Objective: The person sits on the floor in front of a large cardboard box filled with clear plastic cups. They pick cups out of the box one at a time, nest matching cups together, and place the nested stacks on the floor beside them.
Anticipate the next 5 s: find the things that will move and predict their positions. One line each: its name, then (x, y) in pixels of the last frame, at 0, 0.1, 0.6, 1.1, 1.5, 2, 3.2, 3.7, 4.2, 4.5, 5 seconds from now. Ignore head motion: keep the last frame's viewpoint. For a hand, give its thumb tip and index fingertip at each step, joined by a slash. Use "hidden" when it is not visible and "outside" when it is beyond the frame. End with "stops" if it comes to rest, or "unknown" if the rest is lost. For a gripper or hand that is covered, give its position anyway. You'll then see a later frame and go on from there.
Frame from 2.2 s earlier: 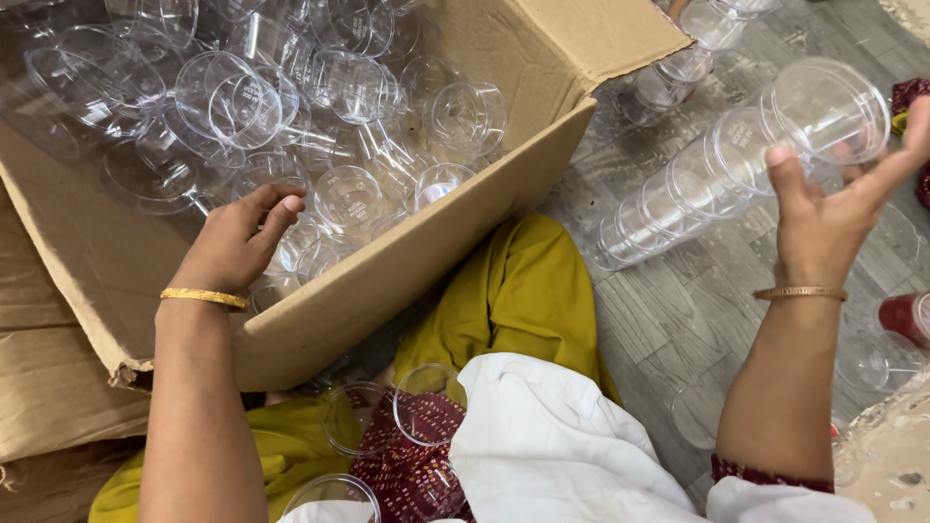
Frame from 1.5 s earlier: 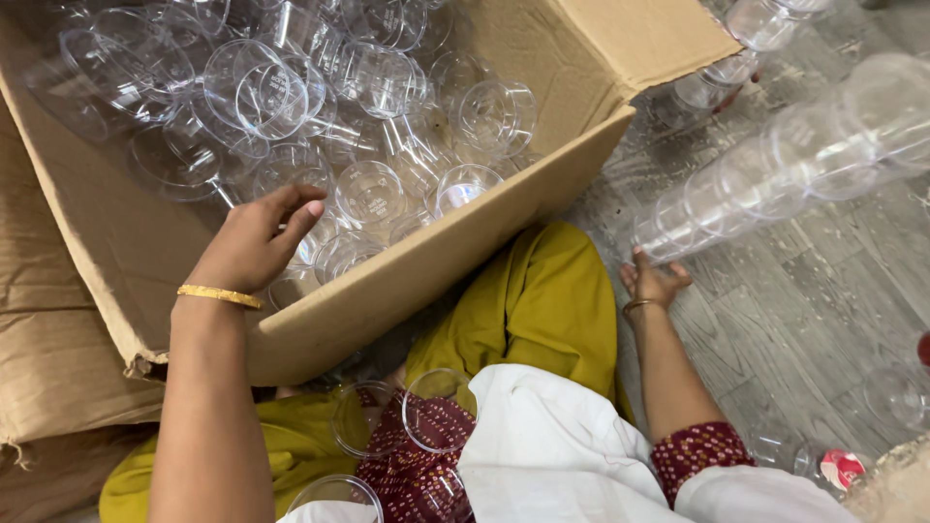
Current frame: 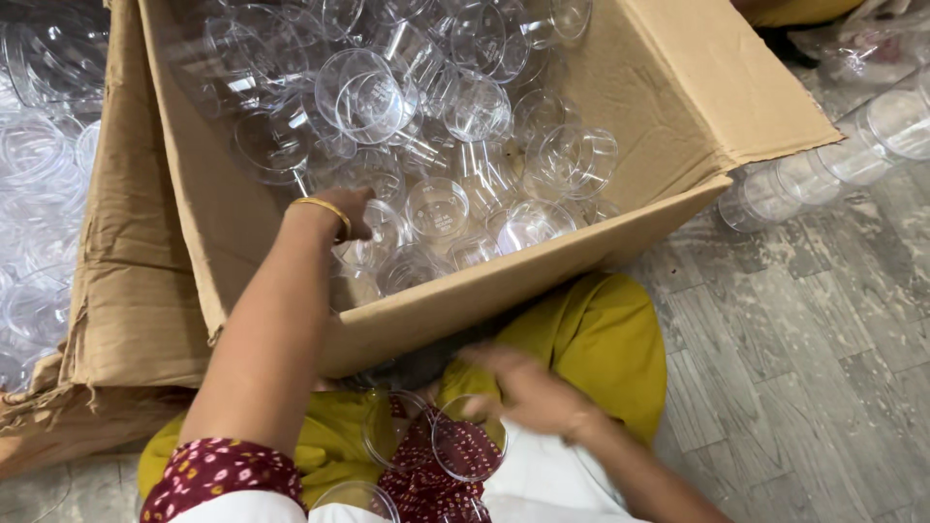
clear plastic cup: (372, 235) (369, 228) (362, 192) (326, 233) (320, 232) (325, 234) (337, 242) (346, 278) (733, 336) (733, 332) (716, 345)
clear round plastic lid: (468, 437) (461, 436) (478, 433) (399, 188) (387, 206) (381, 215) (356, 218) (365, 258) (737, 329) (737, 326) (723, 344)
left hand: (370, 230)/(376, 184) (360, 232)/(359, 195) (338, 149)/(330, 111) (388, 226)/(357, 140) (418, 254)/(369, 130) (422, 259)/(382, 134) (309, 161)/(346, 132) (336, 199)/(371, 142) (351, 216)/(319, 206) (363, 226)/(341, 233) (372, 157)/(361, 174)
right hand: (466, 410)/(465, 353) (447, 474)/(423, 406) (497, 477)/(451, 378) (424, 223)/(449, 190) (427, 254)/(429, 133) (427, 265)/(415, 149) (401, 266)/(403, 159) (427, 289)/(432, 199) (693, 331)/(748, 326) (698, 322)/(747, 305) (421, 397)/(394, 366)

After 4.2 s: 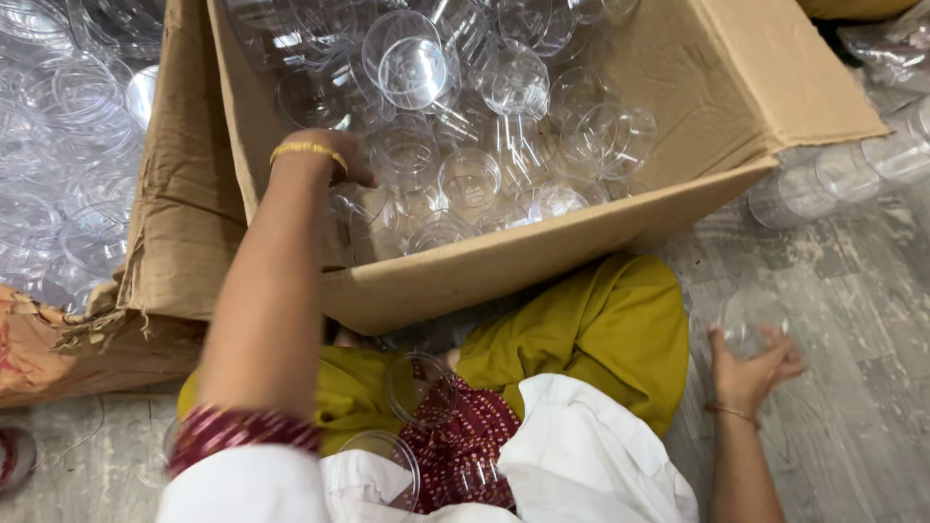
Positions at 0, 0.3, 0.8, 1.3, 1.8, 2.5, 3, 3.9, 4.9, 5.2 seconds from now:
clear plastic cup: hidden hidden (399, 150) (402, 153) (381, 127) (391, 162) (391, 167) (810, 272) (760, 317) (776, 328)
clear round plastic lid: hidden hidden hidden (557, 226) (443, 126) (422, 161) (428, 163) (827, 264) (780, 316) (782, 318)
left hand: (382, 182)/(351, 172) (392, 194)/(369, 200) (408, 123)/(396, 141) (408, 133)/(371, 95) (369, 91)/(367, 47) (384, 118)/(383, 100) (386, 124)/(391, 100) (395, 140)/(365, 104) (394, 156)/(371, 116) (410, 154)/(386, 116)
right hand: (712, 323)/(770, 321) (718, 315)/(770, 300) (438, 366)/(413, 334) (617, 221)/(613, 225) (435, 158)/(463, 117) (424, 221)/(442, 94) (420, 226)/(433, 102) (761, 286)/(882, 241) (737, 331)/(802, 278) (740, 167)/(750, 153)

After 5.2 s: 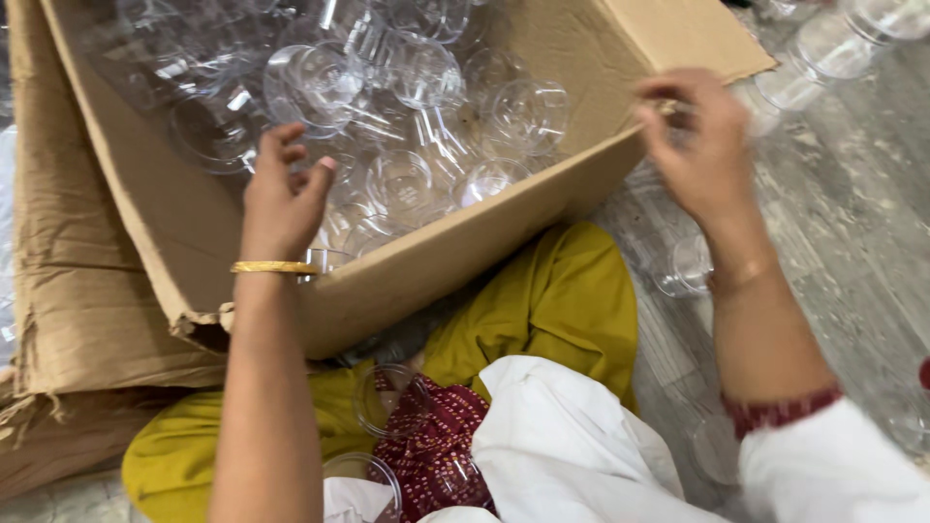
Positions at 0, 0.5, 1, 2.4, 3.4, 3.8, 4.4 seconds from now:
clear plastic cup: hidden (470, 129) (326, 147) (282, 147) (314, 172) (315, 157) (701, 74)
clear round plastic lid: (357, 490) (357, 490) (357, 490) (290, 134) (281, 177) (270, 160) (714, 66)
left hand: (329, 164)/(296, 130) (381, 174)/(348, 136) (381, 161)/(293, 91) (174, 135)/(239, 93) (274, 133)/(291, 113) (295, 140)/(289, 104) (272, 135)/(239, 88)
right hand: (649, 121)/(655, 106) (460, 111)/(454, 104) (411, 140)/(400, 79) (359, 135)/(358, 101) (347, 238)/(326, 102) (339, 222)/(327, 79) (672, 140)/(795, 28)

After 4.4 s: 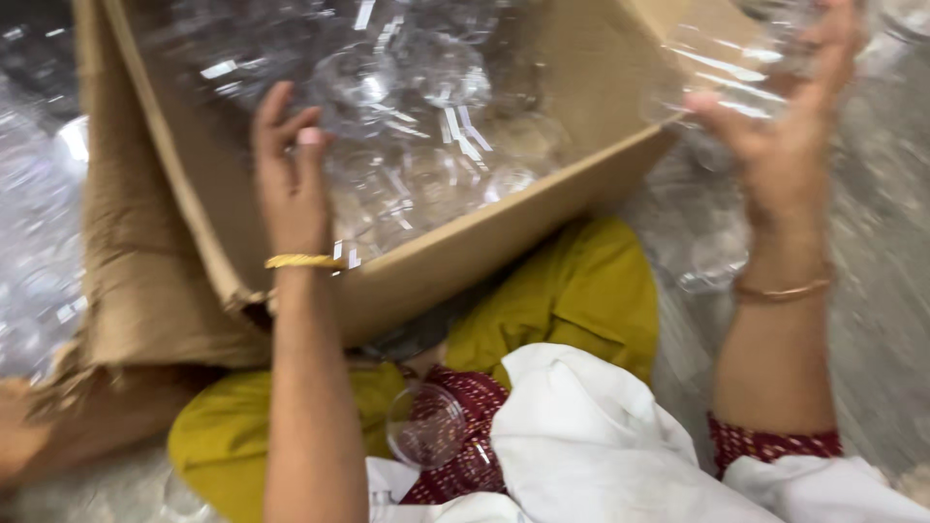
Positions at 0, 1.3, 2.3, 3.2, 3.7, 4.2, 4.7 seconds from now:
clear plastic cup: (727, 70) hidden hidden (772, 243) stops
clear plastic cup: hidden hidden (380, 94) (413, 132) (305, 120) (305, 122) (340, 146)
clear round plastic lid: hidden hidden hidden hidden hidden (434, 300) (380, 134)
left hand: (313, 130)/(283, 85) (296, 129)/(301, 108) (316, 161)/(313, 134) (315, 125)/(367, 113) (252, 125)/(263, 99) (233, 119)/(271, 88) (292, 133)/(316, 114)
right hand: (695, 135)/(819, 26) (748, 176)/(808, 126) (393, 121)/(384, 90) (464, 215)/(425, 149) (414, 346)/(404, 339) (464, 296)/(455, 276) (397, 174)/(401, 104)

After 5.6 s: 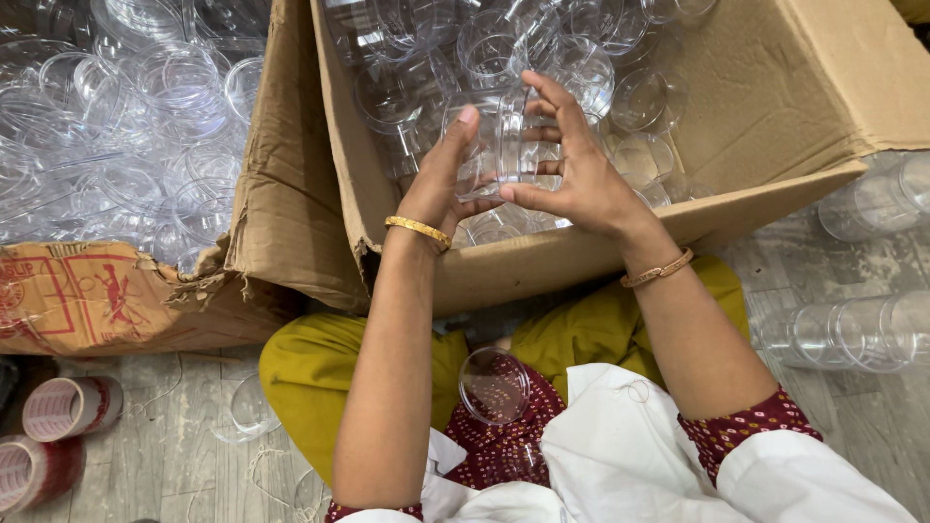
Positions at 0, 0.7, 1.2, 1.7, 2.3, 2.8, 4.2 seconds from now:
clear plastic cup: (480, 145) (489, 138) (556, 119) outside outside stops
clear round plastic lid: (513, 142) (521, 138) (566, 105) outside outside outside hidden
clear round plastic lid: (494, 386) (494, 386) (494, 386) (494, 386) (494, 386) (494, 386) (493, 410)
left hand: (463, 118)/(474, 119) (485, 123)/(469, 96) (499, 133)/(479, 68) (490, 169)/(489, 135) (486, 173)/(483, 145) (489, 172)/(487, 143) (425, 110)/(391, 95)
right hand: (502, 201)/(530, 77) (511, 189)/(537, 76) (577, 151)/(597, 60) outside (902, 323)/outside (907, 318)/outside (487, 399)/(470, 350)

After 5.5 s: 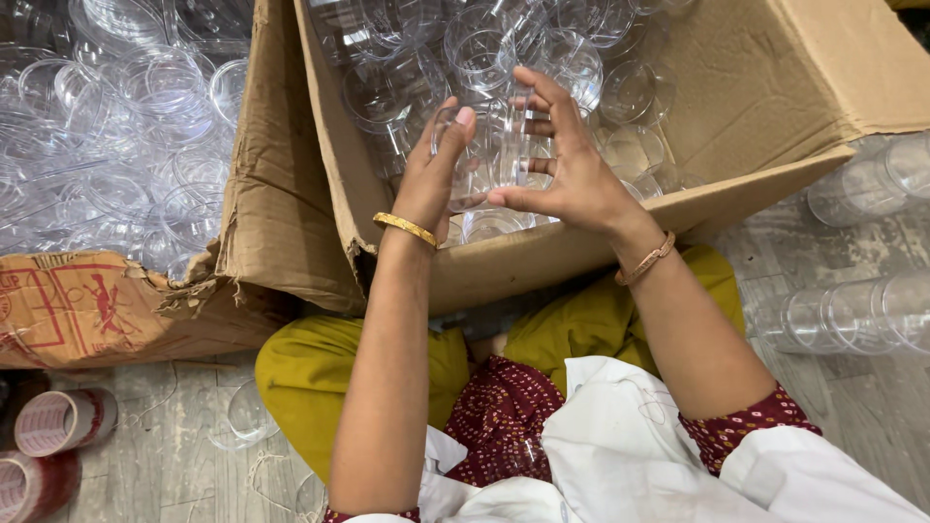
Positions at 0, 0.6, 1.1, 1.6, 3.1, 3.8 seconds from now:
clear plastic cup: (468, 153) (470, 152) (474, 149) (899, 182) hidden hidden
clear round plastic lid: (516, 142) (499, 149) (504, 147) (928, 171) hidden hidden
left hand: (463, 117)/(452, 101) (460, 119)/(446, 95) (469, 122)/(466, 97) (460, 143)/(458, 121) (389, 118)/(394, 95) (250, 211)/(219, 173)
right hand: (493, 207)/(522, 74) (487, 215)/(499, 93) (489, 216)/(506, 89) (807, 208)/outside (554, 160)/(569, 122) (533, 161)/(548, 151)

